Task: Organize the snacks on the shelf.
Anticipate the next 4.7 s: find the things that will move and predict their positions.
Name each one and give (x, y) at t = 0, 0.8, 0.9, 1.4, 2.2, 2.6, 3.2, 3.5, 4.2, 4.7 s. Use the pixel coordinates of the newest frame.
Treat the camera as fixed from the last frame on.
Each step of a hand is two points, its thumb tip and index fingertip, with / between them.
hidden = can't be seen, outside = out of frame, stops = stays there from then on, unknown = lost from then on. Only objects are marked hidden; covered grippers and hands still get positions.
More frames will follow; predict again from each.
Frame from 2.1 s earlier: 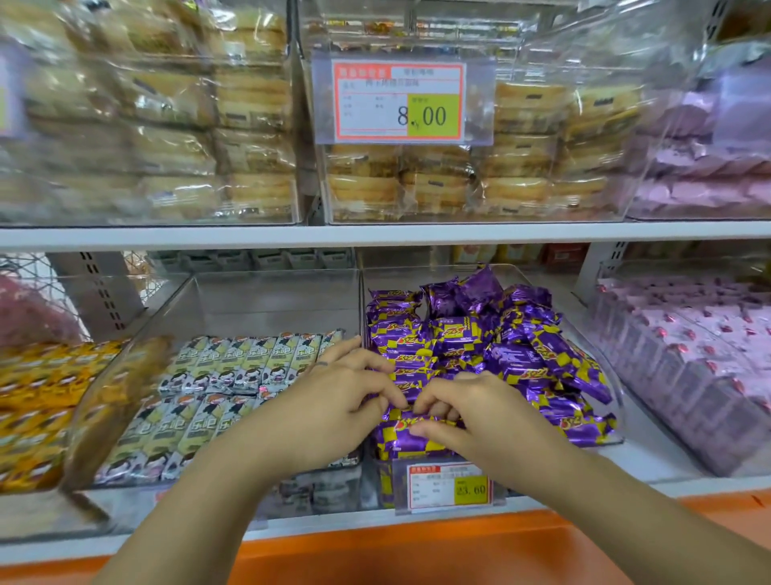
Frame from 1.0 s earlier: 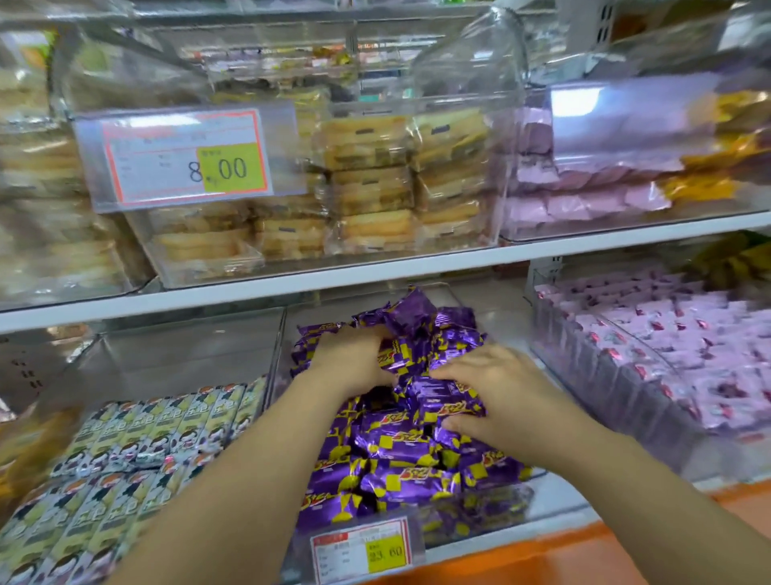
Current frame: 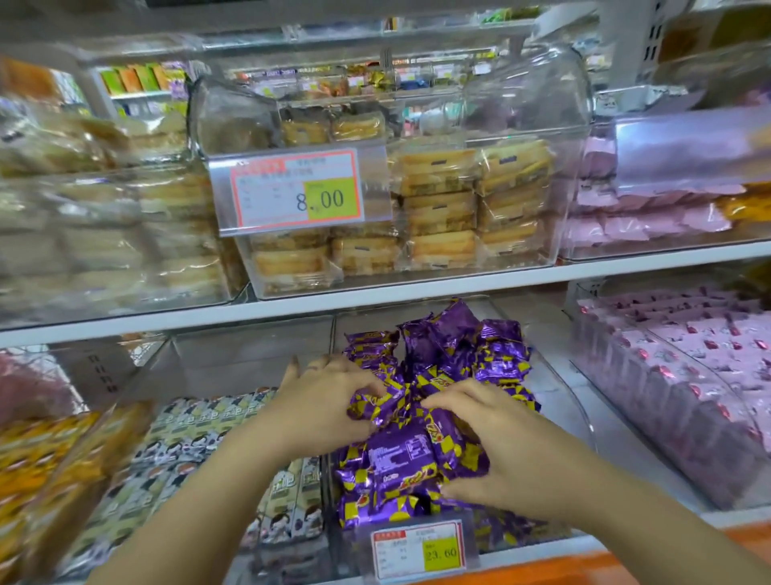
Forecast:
purple snack packet with white back label: (404, 456) (367, 455) stops
purple and yellow snack packet: (379, 404) (402, 398) (400, 392) (438, 403) hidden hidden hidden hidden hidden hidden
purple and yellow snack packet: (502, 359) (502, 359) (502, 359) (475, 363) (497, 369) (500, 432) (473, 382) (443, 362) (457, 392) (484, 431)
bunch of purple and yellow snack packets: hidden hidden hidden hidden hidden hidden (529, 410) (521, 397) (518, 398) (512, 413)
left hand: (378, 419)/(387, 386) (359, 365)/(366, 351) (357, 376)/(365, 357) (386, 357)/(401, 342) (456, 395)/(459, 354) (492, 447)/(479, 388) (481, 405)/(462, 377) (463, 373)/(453, 339) (454, 404)/(468, 370) (480, 436)/(471, 407)
right hand: (427, 485)/(407, 395) (411, 407)/(387, 385) (401, 402)/(382, 381) (451, 375)/(436, 327) (499, 395)/(511, 344) (514, 481)/(500, 405) (516, 423)/(503, 377) (518, 417)/(510, 385) (512, 414)/(497, 374) (521, 445)/(492, 390)

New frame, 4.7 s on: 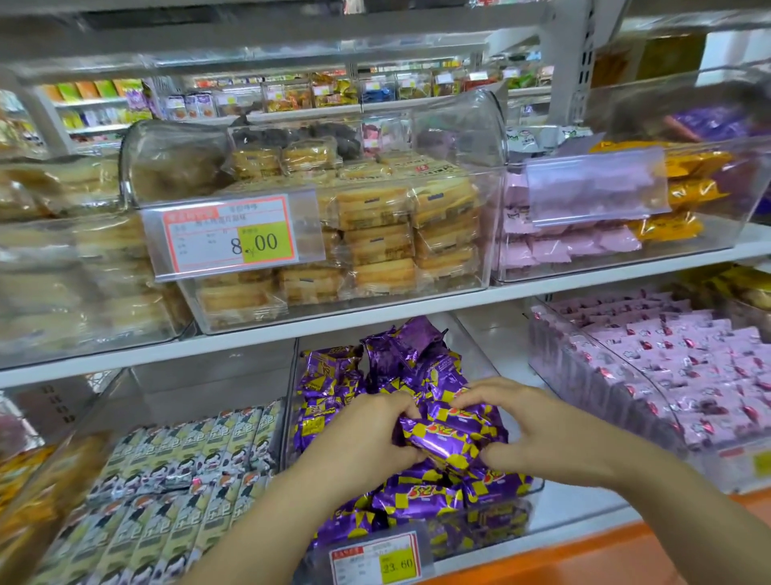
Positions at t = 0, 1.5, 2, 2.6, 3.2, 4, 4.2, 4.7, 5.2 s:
bunch of purple and yellow snack packets: (460, 426) (475, 383) (476, 381) (521, 356) (526, 359) (471, 368) (406, 377) (389, 402) (380, 395)
left hand: (433, 449)/(424, 422) (406, 417)/(418, 400) (386, 399)/(405, 390) (410, 433)/(413, 415) (444, 377)/(431, 345) (383, 351)/(401, 337) (336, 350)/(354, 332) (316, 385)/(337, 369) (309, 392)/(326, 375)
right hand: (468, 456)/(441, 405) (465, 419)/(460, 359) (463, 416)/(463, 355) (511, 384)/(519, 331) (518, 387)/(528, 337) (477, 401)/(470, 338) (412, 406)/(400, 345) (389, 422)/(371, 387) (375, 402)/(372, 365)

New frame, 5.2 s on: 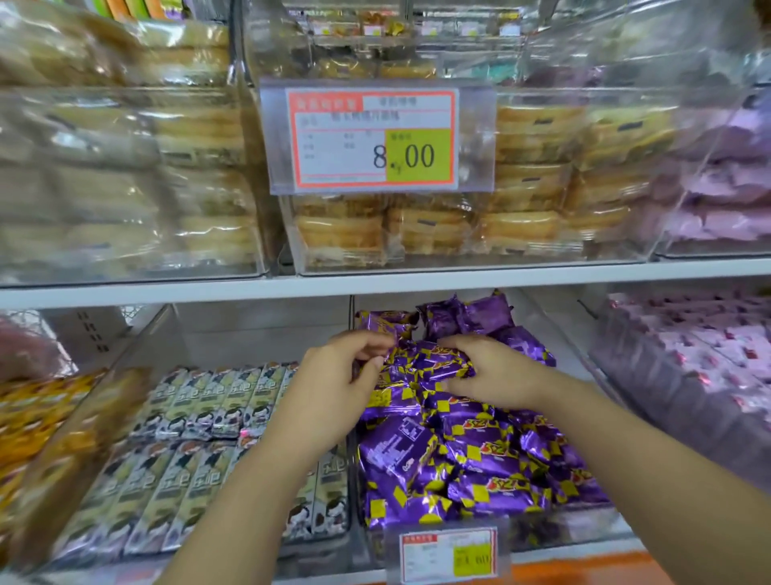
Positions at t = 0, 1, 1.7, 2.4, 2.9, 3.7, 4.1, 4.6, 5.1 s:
bunch of purple and yellow snack packets: (440, 368) (452, 378) stops
purple and yellow snack packet: (485, 315) (450, 325) (508, 404) (483, 384) (514, 357) (482, 325) (490, 318) (469, 318) (460, 317)
purple and yellow snack packet: hidden hidden (437, 322) (437, 322) (455, 326) (433, 317) (433, 321) (440, 307) (440, 307)
left hand: (377, 356)/(397, 340) (365, 352)/(386, 336) (404, 367)/(421, 356) (399, 361)/(413, 346) (447, 339)/(454, 314) (426, 323)/(428, 306) (425, 329)/(425, 305) (428, 332)/(435, 326) (422, 337)/(427, 327)
right hand: (438, 376)/(433, 335) (444, 335)/(444, 298) (493, 425)/(508, 405) (462, 403)/(456, 350) (498, 365)/(487, 327) (467, 324)/(469, 326) (475, 331)/(488, 280) (485, 324)/(465, 310) (494, 321)/(474, 311)

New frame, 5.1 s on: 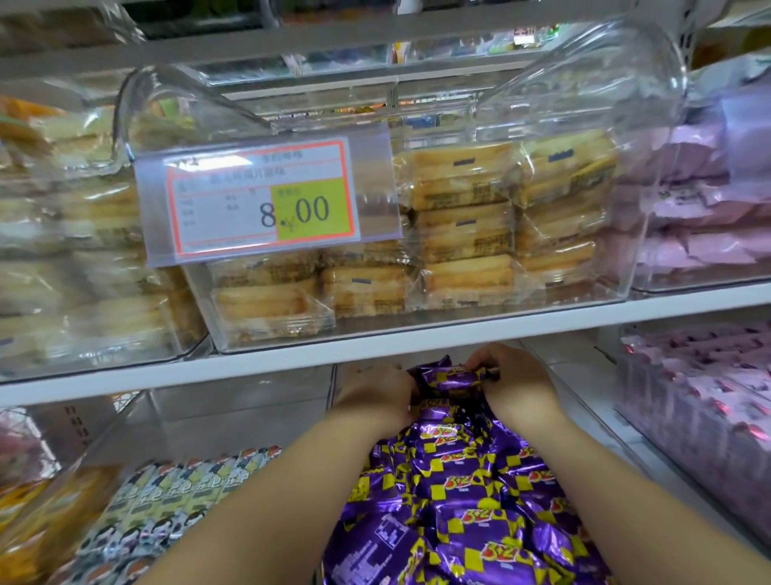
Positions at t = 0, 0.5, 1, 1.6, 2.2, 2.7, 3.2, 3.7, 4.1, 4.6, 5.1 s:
purple and yellow snack packet: (453, 379) (436, 390) (434, 399) (434, 399) hidden hidden hidden hidden hidden hidden hidden
purple and yellow snack packet: (430, 368) (430, 368) (430, 374) (427, 378) (426, 422) (428, 419) (426, 368) (422, 392) (441, 406) hidden hidden
purple snack packet with pale back label: hidden hidden hidden hidden hidden hidden hidden hidden (504, 422) (529, 424) (481, 444)
left hand: (415, 404)/(420, 392) (416, 415)/(412, 399) (416, 396)/(419, 392) (420, 398)/(417, 388) (429, 378)/(419, 378) (421, 428)/(417, 391) (377, 386)/(390, 376) (377, 390)/(390, 381) (417, 407)/(428, 389) (520, 434)/(498, 391) (436, 450)/(455, 402)
right hand: (493, 380)/(467, 371) (475, 380)/(448, 376) (450, 371)/(435, 345) (444, 364)/(440, 362) (441, 422)/(441, 428) (442, 427)/(443, 400) (446, 355)/(432, 343) (456, 379)/(426, 374) (576, 393)/(539, 385) (596, 426)/(571, 412) (601, 426)/(575, 418)

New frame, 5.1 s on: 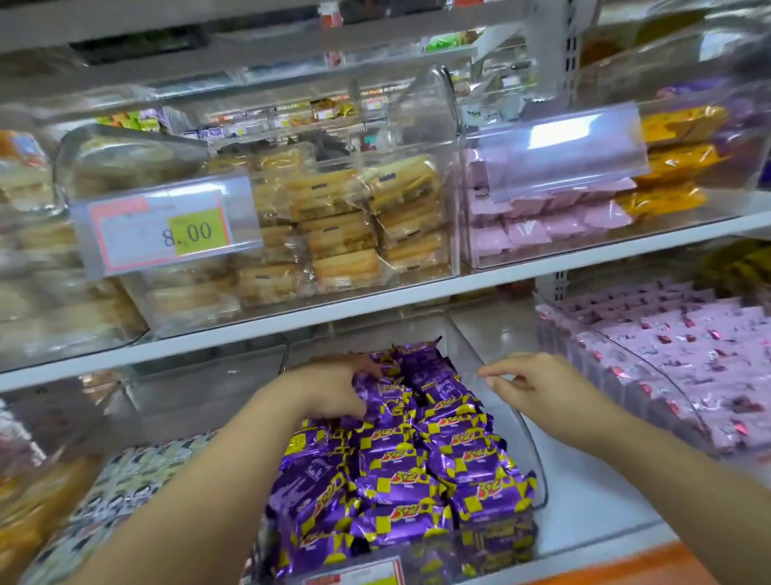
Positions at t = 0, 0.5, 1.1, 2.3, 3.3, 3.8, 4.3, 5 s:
purple snack packet with pale back label: (381, 396) (384, 415) (389, 439) stops
purple and yellow snack packet: (431, 376) (447, 388) (425, 362) (442, 374) (453, 363) (451, 388) stops
left hand: (366, 410)/(385, 371) (449, 393)/(460, 372) (416, 346)/(423, 337) (438, 393)/(429, 361) (450, 381)/(457, 351) (444, 388)/(445, 373) (433, 389)/(442, 386) (389, 443)/(388, 404)
right hand: (486, 377)/(472, 373) (481, 378)/(469, 373) (479, 378)/(473, 374) (476, 376)/(474, 380) (446, 386)/(450, 352) (480, 365)/(469, 363) (479, 364)/(472, 368) (475, 366)/(464, 371)

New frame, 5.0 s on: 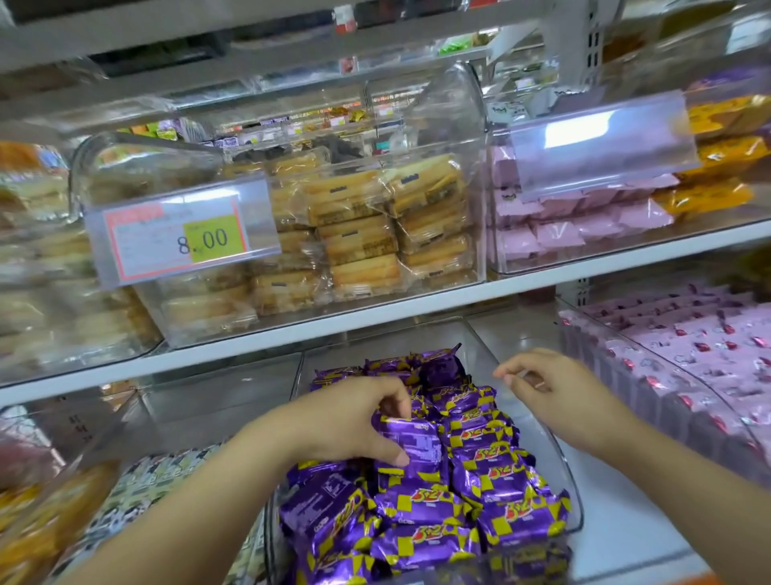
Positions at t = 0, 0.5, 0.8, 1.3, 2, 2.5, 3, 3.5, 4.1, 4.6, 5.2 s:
purple snack packet with pale back label: (410, 449) (408, 425) (408, 425) (408, 425) (408, 425) (408, 425) (408, 425) (408, 425) (373, 422) (382, 397) (415, 416)
purple and yellow snack packet: (438, 367) (481, 353) (524, 359) (525, 361) (526, 361) (490, 349) (452, 370) (460, 386) hidden hidden hidden
purple and yellow snack packet: hidden (448, 379) (443, 363) (451, 349) (465, 386) (470, 389) (470, 389) (470, 389) hidden hidden hidden
purple and yellow snack packet: hidden hidden hidden hidden hidden hidden hidden hidden (323, 454) (329, 445) (340, 421)
left hand: (411, 457)/(409, 415) (434, 376)/(442, 340) (424, 353)/(432, 332) (437, 346)/(446, 328) (456, 397)/(471, 363) (493, 324)/(496, 347) (446, 364)/(450, 349) (440, 381)/(459, 367) (340, 415)/(356, 387) (344, 457)/(354, 414) (357, 454)/(356, 368)
right hand: (500, 375)/(489, 381) (485, 360)/(489, 338) (532, 372)/(535, 350) (533, 369)/(536, 350) (529, 373)/(539, 357) (492, 369)/(493, 339) (488, 377)/(477, 357) (488, 380)/(482, 372) (380, 447)/(369, 382) (395, 364)/(403, 364) (419, 393)/(424, 373)

